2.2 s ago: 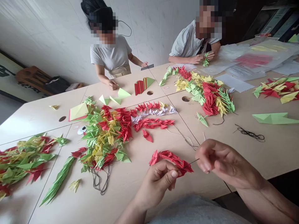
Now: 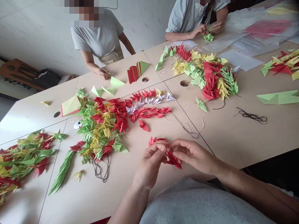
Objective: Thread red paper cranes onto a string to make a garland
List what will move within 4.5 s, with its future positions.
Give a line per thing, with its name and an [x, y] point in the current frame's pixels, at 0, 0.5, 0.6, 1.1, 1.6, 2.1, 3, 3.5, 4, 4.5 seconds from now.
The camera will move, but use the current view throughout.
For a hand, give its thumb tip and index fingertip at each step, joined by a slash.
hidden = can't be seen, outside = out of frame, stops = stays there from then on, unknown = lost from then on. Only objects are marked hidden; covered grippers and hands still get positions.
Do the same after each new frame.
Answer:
string of red paper cranes: [168, 153] [168, 155] [168, 155] [167, 145] [163, 138] stops
left hand: [165, 146]/[169, 148] [166, 149]/[170, 153] [166, 148]/[170, 152] [162, 142]/[165, 147] [165, 136]/[164, 152] [164, 139]/[165, 147] [169, 146]/[164, 141] [163, 139]/[165, 148] [163, 142]/[166, 145] [168, 141]/[167, 147]
right hand: [172, 151]/[170, 153] [171, 149]/[162, 150] [171, 148]/[161, 152] [166, 146]/[169, 154] [162, 144]/[165, 152] [165, 141]/[168, 146] [166, 139]/[168, 146] [165, 140]/[166, 146] [165, 140]/[166, 146] [165, 142]/[168, 147]

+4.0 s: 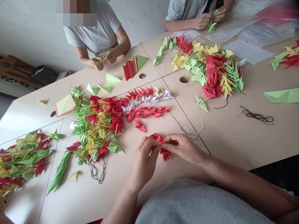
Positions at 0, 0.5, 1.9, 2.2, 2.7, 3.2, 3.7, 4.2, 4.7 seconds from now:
left hand: [159, 145]/[161, 149] [164, 145]/[162, 150] [158, 142]/[157, 152] [158, 144]/[159, 150] [159, 145]/[160, 149] [161, 143]/[159, 150] [158, 145]/[160, 151] [149, 138]/[145, 137] [139, 124]/[141, 127]

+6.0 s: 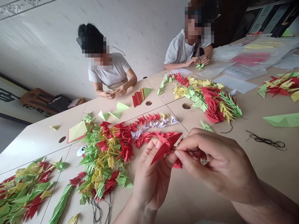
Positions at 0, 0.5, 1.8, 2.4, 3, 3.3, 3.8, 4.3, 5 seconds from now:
string of red paper cranes: [178, 163] [177, 164] [177, 161] [176, 163] [178, 167] [178, 168] stops
single red paper crane: [166, 146] [167, 146] [169, 146] [167, 147] [171, 150] [171, 150] [170, 153] stops
left hand: [161, 142]/[161, 145] [163, 144]/[162, 144] [164, 151]/[165, 145] [163, 151]/[163, 150] [169, 157]/[167, 153] [168, 158]/[165, 157] [166, 158]/[172, 151] [166, 159]/[174, 159] [169, 160]/[168, 164]
right hand: [181, 150]/[181, 160] [180, 147]/[180, 157] [179, 145]/[178, 153] [182, 155]/[178, 158] [181, 155]/[180, 161] [180, 154]/[182, 162] [179, 154]/[180, 163] [179, 157]/[181, 163] [176, 159]/[179, 168]

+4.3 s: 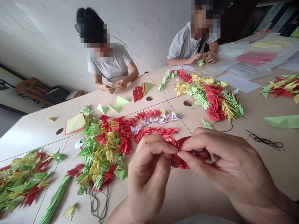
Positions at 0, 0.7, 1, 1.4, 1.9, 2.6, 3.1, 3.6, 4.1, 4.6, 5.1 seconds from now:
string of red paper cranes: [181, 164] [181, 164] [181, 164] [181, 164] [182, 165] [179, 166] [182, 167] [182, 171] [182, 170] [183, 168] [179, 166]
single red paper crane: [176, 146] [174, 146] [174, 145] [175, 146] [177, 147] [171, 148] [175, 141] [174, 147] [177, 147] [176, 147] [168, 147]
left hand: [168, 154]/[177, 153] [171, 155]/[171, 159] [170, 155]/[170, 159] [172, 156]/[172, 160] [173, 158]/[175, 160] [170, 154]/[161, 163] [174, 158]/[180, 147] [171, 161]/[177, 156] [172, 157]/[171, 156] [174, 159]/[173, 160] [168, 154]/[163, 163]
right hand: [181, 151]/[184, 158] [179, 153]/[182, 163] [181, 154]/[180, 160] [182, 153]/[182, 160] [183, 153]/[189, 163] [178, 157]/[178, 159] [179, 153]/[184, 160] [180, 158]/[183, 163] [184, 154]/[190, 165] [180, 154]/[183, 163] [180, 156]/[176, 159]

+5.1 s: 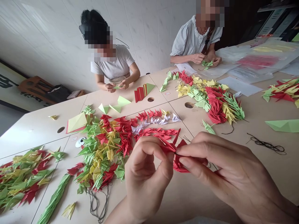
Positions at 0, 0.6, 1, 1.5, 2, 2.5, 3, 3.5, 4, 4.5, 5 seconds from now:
string of red paper cranes: [181, 166] [180, 165] [180, 164] [177, 164] [177, 162] [180, 162] [178, 161] [178, 161] [181, 162] [180, 159] [181, 163]
single red paper crane: [171, 147] [171, 147] [174, 147] [170, 146] [173, 146] [179, 144] [173, 146] [175, 148] [173, 147] stops
left hand: [170, 154]/[165, 163] [171, 152]/[164, 162] [175, 155]/[167, 159] [170, 151]/[161, 159] [170, 152]/[164, 158] [174, 155]/[181, 146] [162, 149]/[167, 151] [166, 153]/[167, 152] [170, 156]/[168, 153] [171, 154]/[166, 150] [173, 152]/[168, 148]
right hand: [182, 156]/[178, 159] [182, 152]/[181, 159] [182, 152]/[183, 159] [180, 157]/[177, 158] [183, 153]/[184, 160] [183, 153]/[185, 159] [183, 155]/[181, 155] [182, 151]/[177, 140] [181, 149]/[181, 150] [185, 144]/[183, 147] [179, 152]/[184, 163]

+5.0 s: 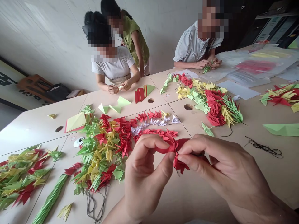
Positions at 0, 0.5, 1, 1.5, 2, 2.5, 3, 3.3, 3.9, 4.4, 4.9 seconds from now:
string of red paper cranes: [180, 164] [180, 167] [180, 166] [185, 168] [182, 168] [182, 167] [183, 167] [184, 169] [183, 168] [182, 165] [181, 166]
single red paper crane: [173, 146] [173, 146] [172, 147] [174, 147] [176, 148] [177, 148] [176, 149] [178, 152] [178, 151] [175, 147] [172, 146]
left hand: [172, 153]/[168, 149] [171, 155]/[166, 150] [167, 153]/[164, 158] [168, 154]/[166, 157] [170, 156]/[169, 158] [172, 158]/[171, 161] [171, 160]/[171, 160] [173, 159]/[172, 152] [172, 156]/[173, 155] [175, 158]/[174, 158] [173, 156]/[174, 155]
right hand: [179, 153]/[184, 164] [179, 158]/[183, 168] [179, 159]/[181, 161] [184, 155]/[183, 162] [184, 155]/[182, 161] [183, 155]/[182, 160] [182, 151]/[176, 138] [181, 154]/[182, 150] [180, 151]/[185, 151] [185, 150]/[185, 155] [183, 150]/[178, 151]

